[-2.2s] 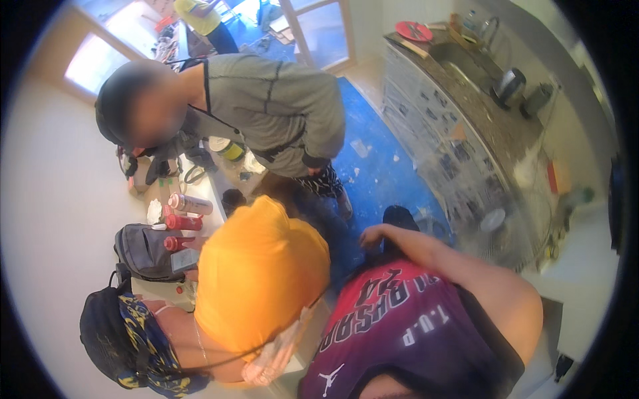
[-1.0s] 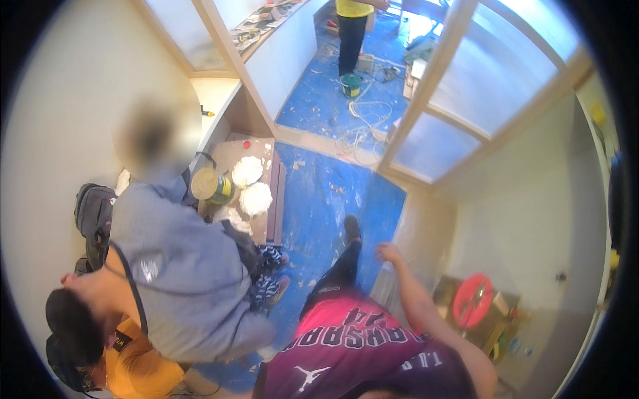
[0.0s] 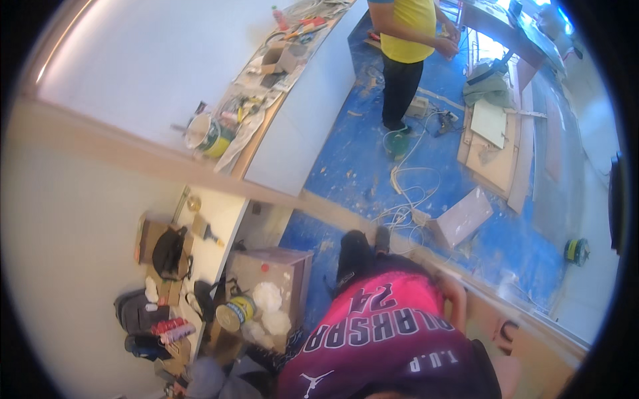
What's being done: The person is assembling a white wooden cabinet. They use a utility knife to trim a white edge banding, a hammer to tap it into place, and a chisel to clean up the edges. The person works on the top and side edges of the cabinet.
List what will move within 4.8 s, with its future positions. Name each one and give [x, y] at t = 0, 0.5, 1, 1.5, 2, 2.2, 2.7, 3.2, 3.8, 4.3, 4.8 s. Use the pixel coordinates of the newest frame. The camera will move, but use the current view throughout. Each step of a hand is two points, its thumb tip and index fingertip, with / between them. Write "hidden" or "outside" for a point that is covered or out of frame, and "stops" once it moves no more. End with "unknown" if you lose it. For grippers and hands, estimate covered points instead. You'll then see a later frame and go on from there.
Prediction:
flat metal file with black and yellow handle: hidden hidden hidden hidden hidden hidden hidden hidden hidden [393, 10] outside
red first aid pouch: [373, 36] [373, 36] [373, 36] [373, 36] [373, 36] [373, 36] [373, 36] [389, 33] [377, 41] [385, 27] [385, 27]
left hand: [300, 281]/[298, 282] [296, 217]/[294, 222] [292, 107]/[292, 113] [300, 68]/[300, 75] [365, 0]/[366, 1] [376, 2]/[378, 5] [381, 32]/[379, 37] [384, 30]/[385, 32] [376, 45]/[374, 44] [387, 10]/[386, 6] outside
right hand: [434, 286]/[432, 283] [418, 216]/[413, 213] [397, 133]/[393, 129] [407, 69]/[403, 68] [389, 55]/[386, 56] [390, 52]/[386, 53] [411, 52]/[411, 56] [398, 46]/[397, 48] [412, 64]/[410, 66] [400, 19]/[393, 24] outside

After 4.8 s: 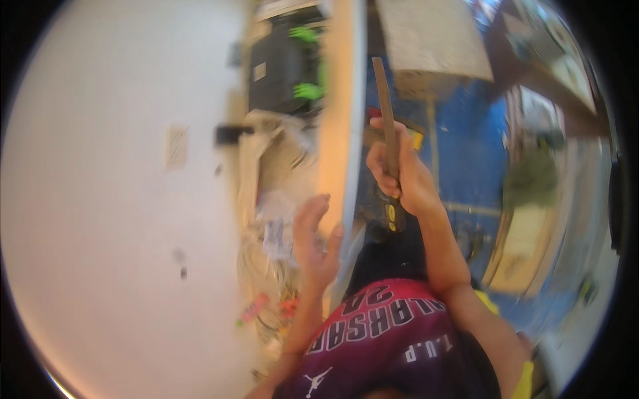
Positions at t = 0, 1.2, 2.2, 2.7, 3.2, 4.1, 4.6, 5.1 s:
flat metal file with black and yellow handle: [388, 140] outside outside outside outside outside outside outside
left hand: [341, 230]/[326, 207] outside outside outside outside outside outside outside
right hand: [404, 135]/[371, 133] [305, 388]/[298, 387] outside outside outside outside outside outside

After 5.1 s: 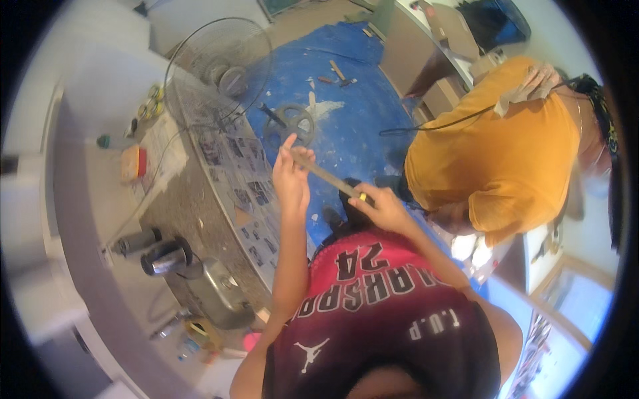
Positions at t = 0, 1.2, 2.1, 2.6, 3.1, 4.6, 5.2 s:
flat metal file with black and yellow handle: [337, 184] outside outside outside [339, 4] [391, 2] [396, 3]
left hand: [282, 148]/[293, 137] outside outside outside [412, 6]/[410, 15] [404, 6]/[413, 15] [418, 12]/[422, 15]
right hand: [354, 202]/[358, 196] [409, 31]/[412, 40] outside/[356, 6] outside outside/[334, 4] outside outside

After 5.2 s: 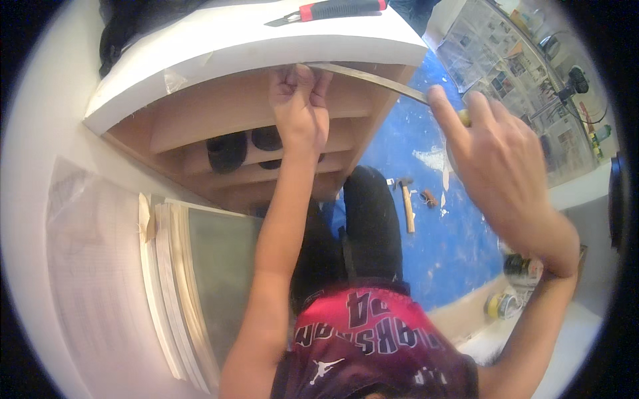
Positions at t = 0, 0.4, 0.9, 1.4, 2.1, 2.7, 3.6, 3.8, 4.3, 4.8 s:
flat metal file with black and yellow handle: [401, 89] [409, 82] [410, 90] [410, 93] [415, 72] [408, 77] [414, 73] [413, 89] [433, 109] [493, 170]
left hand: [300, 72]/[296, 58] [316, 65]/[307, 51] [315, 66]/[306, 54] [314, 68]/[306, 58] [327, 67]/[319, 55] [311, 65]/[302, 53] [314, 72]/[299, 58] [309, 74]/[303, 59] [331, 69]/[327, 57] [373, 89]/[381, 66]
right hand: [476, 132]/[440, 86] [488, 127]/[442, 78] [482, 134]/[438, 86] [483, 130]/[437, 85] [467, 105]/[431, 75] [470, 113]/[431, 79] [478, 107]/[442, 82] [480, 116]/[440, 85] [500, 155]/[468, 111] [524, 231]/[523, 200]

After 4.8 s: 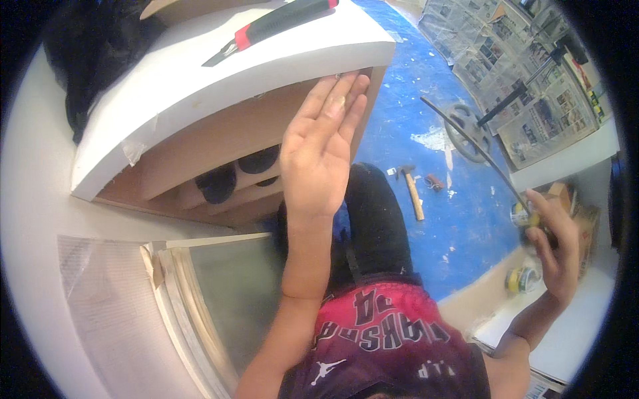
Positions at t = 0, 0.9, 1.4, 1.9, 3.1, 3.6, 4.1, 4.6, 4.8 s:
flat metal file with black and yellow handle: [491, 163] [417, 194] [431, 159] [429, 132] [430, 115] [429, 135] [416, 151] [408, 156] [412, 157]
left hand: [336, 107]/[344, 72] [257, 128]/[256, 94] [279, 97]/[279, 87] [325, 88]/[327, 84] [286, 94]/[296, 83] [293, 95]/[307, 77] [296, 100]/[309, 90] [291, 106]/[295, 86] [302, 110]/[301, 87]
right hand: [529, 228]/[527, 194] [439, 235]/[417, 220] [457, 196]/[433, 187] [446, 165]/[425, 158] [516, 164]/[488, 126] [509, 202]/[491, 160] [494, 243]/[487, 204] [477, 253]/[476, 218] [481, 266]/[483, 226]

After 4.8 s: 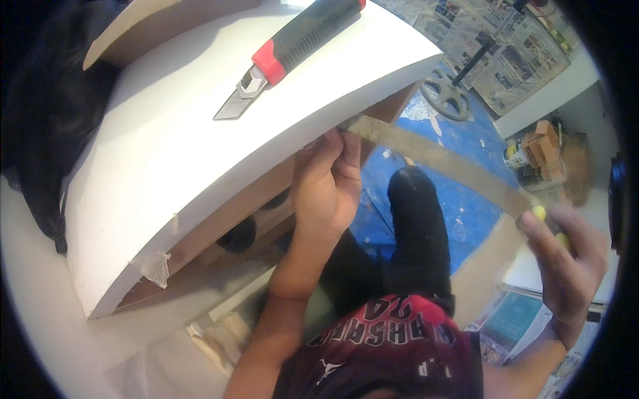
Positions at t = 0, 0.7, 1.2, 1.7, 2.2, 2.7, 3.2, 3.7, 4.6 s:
flat metal file with black and yellow handle: [471, 176] [470, 162] [446, 138] [449, 143] [426, 121] [436, 127] [437, 134] [431, 123] [411, 101]
left hand: [330, 136]/[318, 108] [319, 123]/[302, 95] [257, 109]/[260, 91] [300, 130]/[290, 95] [281, 109]/[274, 89] [290, 109]/[284, 87] [284, 119]/[281, 89] [299, 121]/[289, 99] [263, 104]/[271, 89]
right hand: [529, 248]/[533, 223] [533, 218]/[516, 187] [497, 189]/[470, 159] [516, 193]/[476, 149] [495, 154]/[450, 111] [496, 167]/[462, 128] [500, 177]/[465, 135] [490, 163]/[453, 125] [474, 145]/[433, 110]

